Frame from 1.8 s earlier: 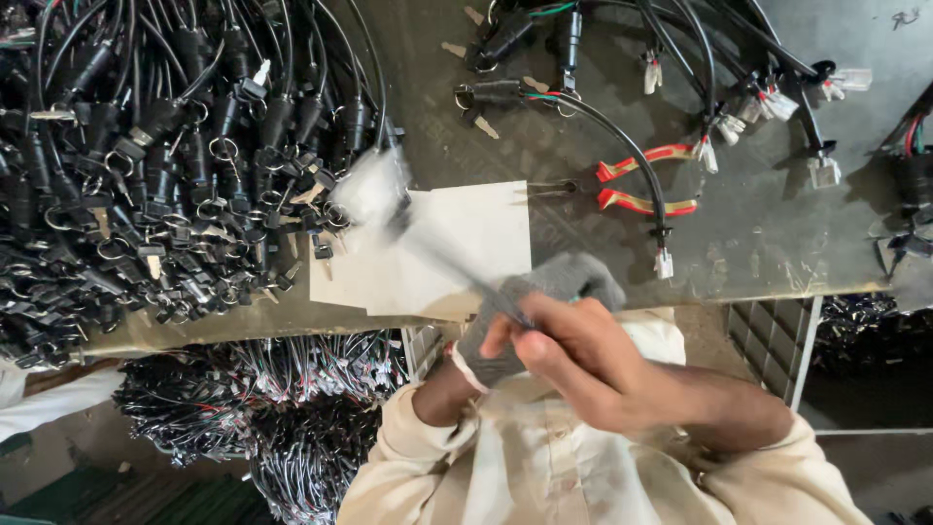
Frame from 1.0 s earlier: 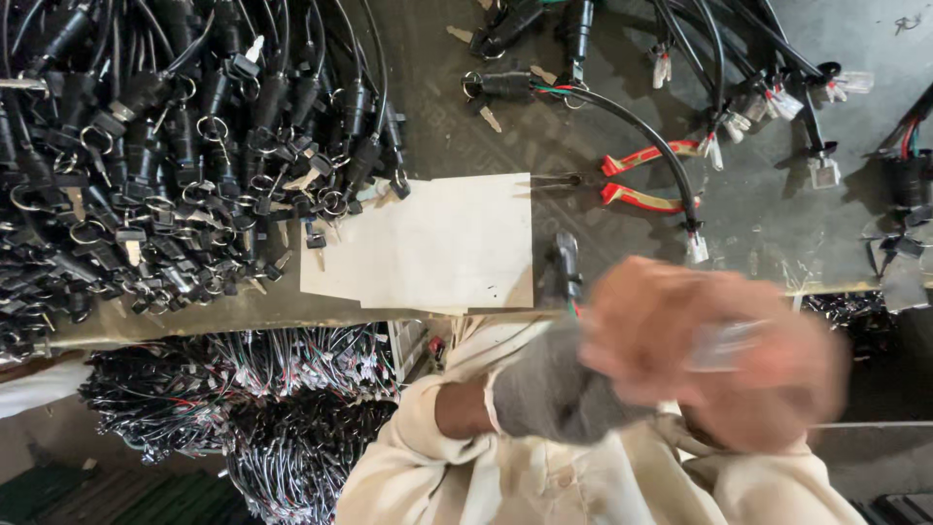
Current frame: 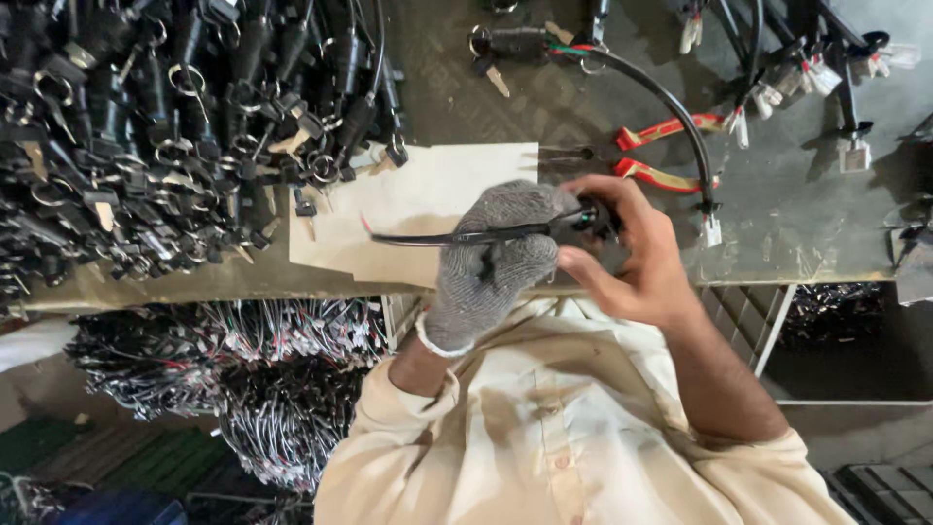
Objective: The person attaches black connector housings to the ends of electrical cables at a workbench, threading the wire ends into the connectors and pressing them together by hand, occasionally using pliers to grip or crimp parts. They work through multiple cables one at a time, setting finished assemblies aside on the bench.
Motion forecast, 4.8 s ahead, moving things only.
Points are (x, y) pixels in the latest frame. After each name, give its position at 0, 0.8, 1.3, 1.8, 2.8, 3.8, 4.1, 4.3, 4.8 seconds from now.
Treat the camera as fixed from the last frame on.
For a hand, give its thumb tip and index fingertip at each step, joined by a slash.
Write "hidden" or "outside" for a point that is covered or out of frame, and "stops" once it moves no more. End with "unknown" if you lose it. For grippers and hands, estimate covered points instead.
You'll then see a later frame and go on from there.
red and yellow long-nose pliers: (624, 155) (624, 155) (624, 155) (624, 155) (655, 157) (589, 240) (595, 255) (592, 253) (603, 254)
black ignition switch cable with keys: (488, 235) (473, 238) (464, 223) (453, 274) (560, 183) (577, 179) (610, 178) (611, 172) (658, 222)
left hand: (554, 252)/(541, 212) (566, 256)/(559, 223) (562, 254)/(549, 209) (548, 329)/(568, 287) (520, 255)/(538, 224) (557, 280)/(520, 201) (540, 268)/(522, 212) (537, 258)/(529, 212) (569, 310)/(575, 230)
right hand: (575, 242)/(577, 196) (572, 264)/(576, 215) (570, 256)/(565, 258) (559, 315)/(536, 302) (642, 192)/(655, 147) (579, 251)/(588, 210) (589, 262)/(603, 233) (576, 258)/(592, 233) (546, 247)/(580, 224)

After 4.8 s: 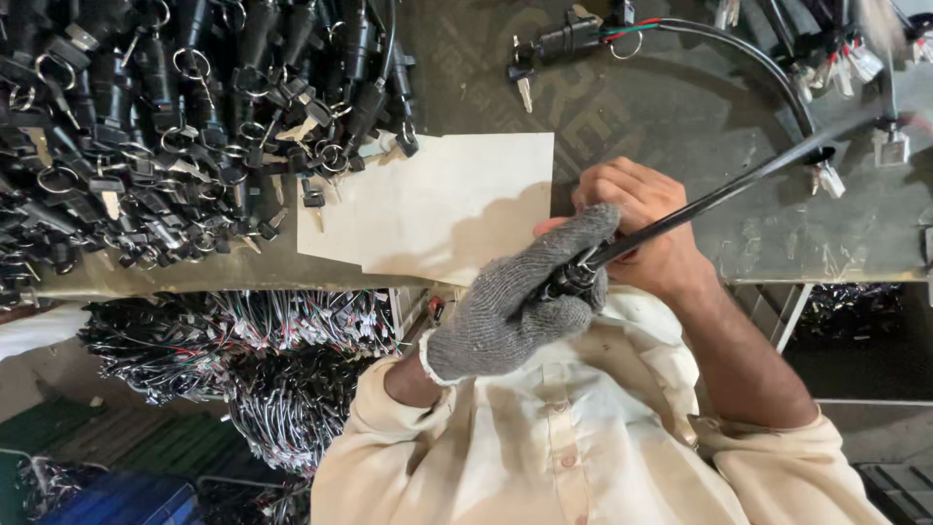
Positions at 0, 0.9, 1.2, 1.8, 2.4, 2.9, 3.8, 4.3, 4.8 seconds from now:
red and yellow long-nose pliers: (620, 248) (618, 157) stops
black ignition switch cable with keys: (725, 39) (643, 150) (567, 200) (522, 293) (664, 354) (584, 234) (459, 222) (510, 146) (494, 260)
left hand: (585, 306)/(594, 223) (545, 215)/(514, 130) (591, 297)/(589, 274) (432, 228)/(479, 190) (636, 345)/(643, 309) (532, 285)/(578, 260) (575, 259)/(564, 224) (583, 236)/(574, 199) (574, 322)/(589, 285)
right hand: (560, 239)/(596, 217) (646, 164)/(610, 147) (633, 193)/(617, 170) (547, 322)/(534, 277) outside/(815, 386) (863, 188)/(763, 118) (601, 248)/(579, 200) (588, 231)/(569, 224) (581, 311)/(533, 256)

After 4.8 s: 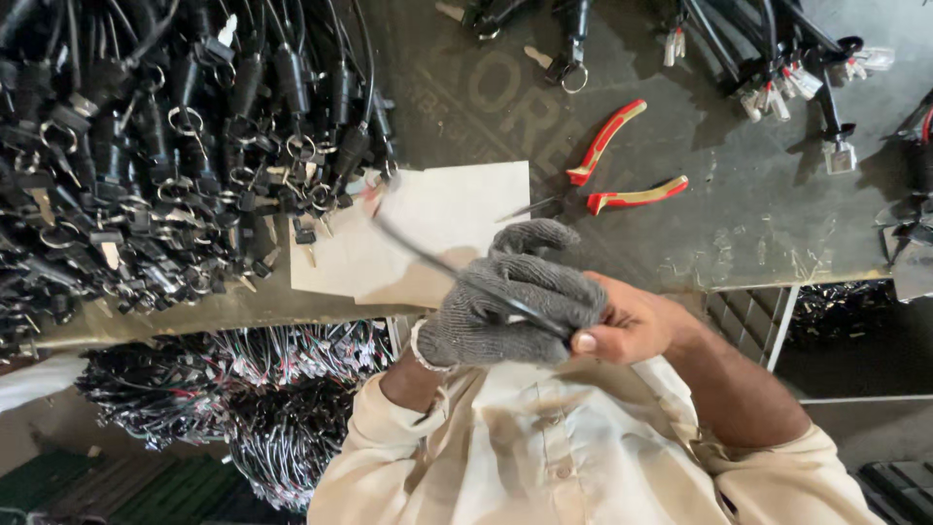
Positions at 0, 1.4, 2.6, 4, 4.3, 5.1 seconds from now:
red and yellow long-nose pliers: (590, 187) (603, 257) (577, 265) (590, 189) stops
black ignition switch cable with keys: (481, 287) (627, 221) (599, 173) hidden hidden hidden
small bunch of ignition switch cables: (700, 26) (700, 26) (700, 26) outside outside hidden
left hand: (563, 343)/(574, 306) (560, 309)/(561, 244) (543, 276)/(520, 213) (460, 193)/(419, 134) (485, 221)/(466, 172) (475, 223)/(456, 185)
right hand: (571, 331)/(522, 280) (570, 254)/(597, 226) (556, 275)/(577, 241) outside (702, 34)/outside unknown

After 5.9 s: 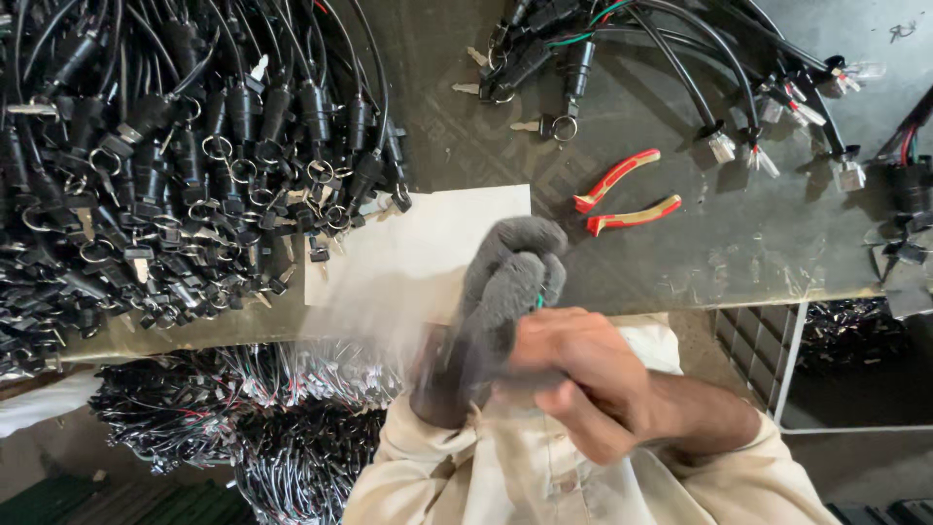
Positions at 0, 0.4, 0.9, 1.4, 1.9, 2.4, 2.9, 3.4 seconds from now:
black ignition switch cable with keys: (522, 376) (576, 315) (512, 311) (645, 367) (533, 226) (451, 282) (461, 226) (459, 238)
left hand: (539, 281)/(540, 254) (544, 285)/(555, 245) (412, 285)/(468, 274) (639, 384)/(650, 370) (519, 295)/(547, 272) (540, 288)/(522, 259) (552, 280)/(543, 247) (565, 307)/(567, 256)
right hand: (587, 368)/(555, 353) (562, 371)/(535, 359) (518, 322)/(526, 305) (731, 376)/(723, 379) (638, 246)/(626, 180) (564, 280)/(558, 237) (569, 284)/(558, 249) (559, 290)/(546, 287)

